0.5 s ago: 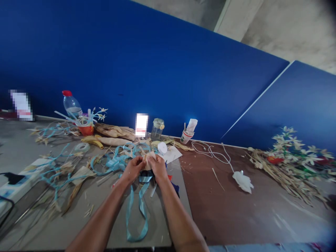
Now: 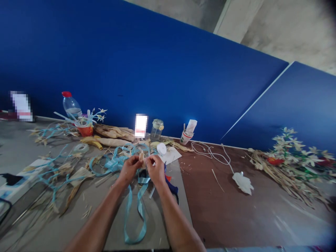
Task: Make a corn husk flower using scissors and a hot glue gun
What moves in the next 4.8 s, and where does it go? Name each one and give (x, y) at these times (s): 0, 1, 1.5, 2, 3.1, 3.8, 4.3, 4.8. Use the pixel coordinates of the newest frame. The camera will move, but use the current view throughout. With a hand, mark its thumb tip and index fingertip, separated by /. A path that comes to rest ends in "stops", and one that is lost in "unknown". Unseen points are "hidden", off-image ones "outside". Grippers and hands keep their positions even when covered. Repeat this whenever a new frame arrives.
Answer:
pale corn husk piece: (143, 159) (146, 161) (147, 162) (147, 164) (147, 162) (140, 155) (139, 155) (137, 154)
left hand: (144, 160)/(142, 161) (146, 163)/(143, 162) (145, 164)/(143, 162) (144, 163)/(141, 162) (144, 160)/(141, 162) (134, 157)/(135, 154) (135, 157)/(134, 156) (132, 155)/(133, 152)
right hand: (147, 158)/(146, 161) (156, 158)/(153, 160) (156, 157)/(154, 153) (146, 160)/(147, 159) (151, 158)/(150, 159) (157, 154)/(155, 157) (149, 172)/(149, 171) (157, 169)/(155, 165)

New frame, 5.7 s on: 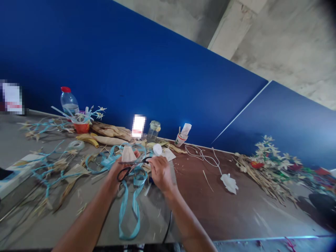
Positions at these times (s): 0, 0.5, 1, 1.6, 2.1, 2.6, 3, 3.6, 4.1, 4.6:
pale corn husk piece: (129, 154) (128, 154) (128, 154) (132, 155) (131, 153) (132, 153) (133, 154) (132, 154) (135, 156) (135, 156)
black-handled scissors: (134, 167) (125, 167) (136, 171) (137, 174) (152, 167) (142, 181) (140, 180) (138, 175) (141, 173) (141, 173)
right hand: (152, 162)/(148, 163) (132, 171)/(135, 161) (125, 172)/(138, 154) (128, 181)/(129, 180) (147, 162)/(148, 169) (139, 183)/(133, 191) (135, 183)/(133, 190) (131, 177)/(129, 181) (136, 176)/(132, 180) (137, 175)/(132, 181)

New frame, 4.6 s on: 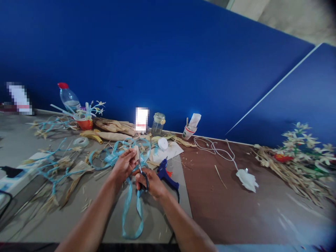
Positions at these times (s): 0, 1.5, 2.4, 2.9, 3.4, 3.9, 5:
pale corn husk piece: (136, 153) (136, 152) (135, 151) (138, 150) (140, 153) (141, 154) (151, 163)
black-handled scissors: (141, 172) (140, 173) (140, 172) (141, 172) (143, 172) (144, 171) (163, 158)
left hand: (138, 151)/(135, 153) (138, 151)/(134, 152) (137, 151)/(134, 153) (135, 152)/(133, 151) (140, 155)/(137, 155) (142, 156)/(139, 157) (150, 165)/(148, 162)
right hand: (136, 175)/(134, 179) (131, 178)/(134, 179) (133, 178)/(135, 178) (135, 178)/(133, 179) (134, 177)/(136, 176) (136, 175)/(138, 175) (155, 161)/(158, 155)

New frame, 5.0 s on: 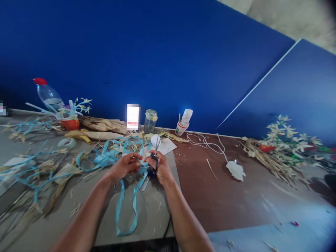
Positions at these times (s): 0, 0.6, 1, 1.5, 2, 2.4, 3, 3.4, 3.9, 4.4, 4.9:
pale corn husk piece: (143, 162) (144, 162) (143, 159) (140, 158) (142, 161) (142, 161) (131, 156) stops
black-handled scissors: (155, 155) (158, 154) (160, 155) (156, 156) (155, 156) (154, 156) (144, 165) (142, 167) stops
left hand: (142, 163)/(140, 160) (144, 166)/(141, 162) (140, 157)/(142, 158) (140, 156)/(137, 159) (141, 159)/(137, 161) (141, 159)/(137, 161) (131, 151)/(129, 153) stops
right hand: (146, 159)/(150, 152) (150, 159)/(153, 153) (152, 157)/(157, 152) (147, 160)/(153, 153) (147, 161)/(152, 152) (146, 162)/(149, 155) (137, 172)/(138, 163) (136, 174)/(136, 167) (137, 174)/(136, 171) (137, 174)/(137, 174) (138, 174)/(139, 176)

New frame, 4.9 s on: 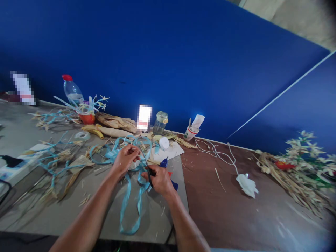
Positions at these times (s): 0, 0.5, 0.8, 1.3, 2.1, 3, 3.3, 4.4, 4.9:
pale corn husk piece: (140, 155) (144, 156) (151, 158) (154, 162) (129, 137) (145, 148) (147, 152) (148, 146) (154, 149)
black-handled scissors: (148, 167) (161, 158) (164, 159) (169, 158) (155, 157) hidden hidden (144, 159) (144, 159)
left hand: (141, 150)/(138, 152) (143, 150)/(140, 152) (150, 156)/(147, 157) (153, 160)/(149, 161) (127, 143)/(125, 144) (142, 152)/(140, 153) (144, 154)/(142, 156) (142, 151)/(141, 153) (139, 155)/(139, 154)
right hand: (145, 173)/(146, 176) (152, 162)/(156, 155) (154, 161)/(160, 153) (162, 158)/(166, 152) (151, 164)/(158, 156) unknown

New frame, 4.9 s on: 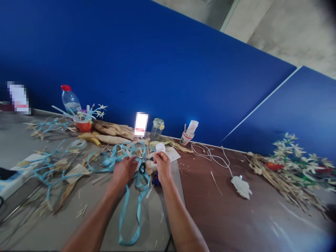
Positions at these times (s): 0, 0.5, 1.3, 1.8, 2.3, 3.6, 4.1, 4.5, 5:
corn husk flower on blue stem: hidden (133, 155) (135, 153) (142, 155) (143, 154) (147, 157) stops
left hand: (137, 162)/(137, 161) (137, 159)/(135, 162) (139, 159)/(139, 155) (144, 160)/(147, 161) (144, 160)/(147, 160) (149, 164)/(145, 169) (147, 165)/(143, 165) (148, 163)/(144, 164) (151, 163)/(145, 164)
right hand: (154, 153)/(154, 159) (156, 154)/(156, 159) (153, 156)/(153, 160) (152, 156)/(152, 160) (152, 156)/(153, 160) (148, 159)/(148, 163) (148, 159)/(148, 162) (148, 159)/(149, 163) (145, 161)/(147, 164)

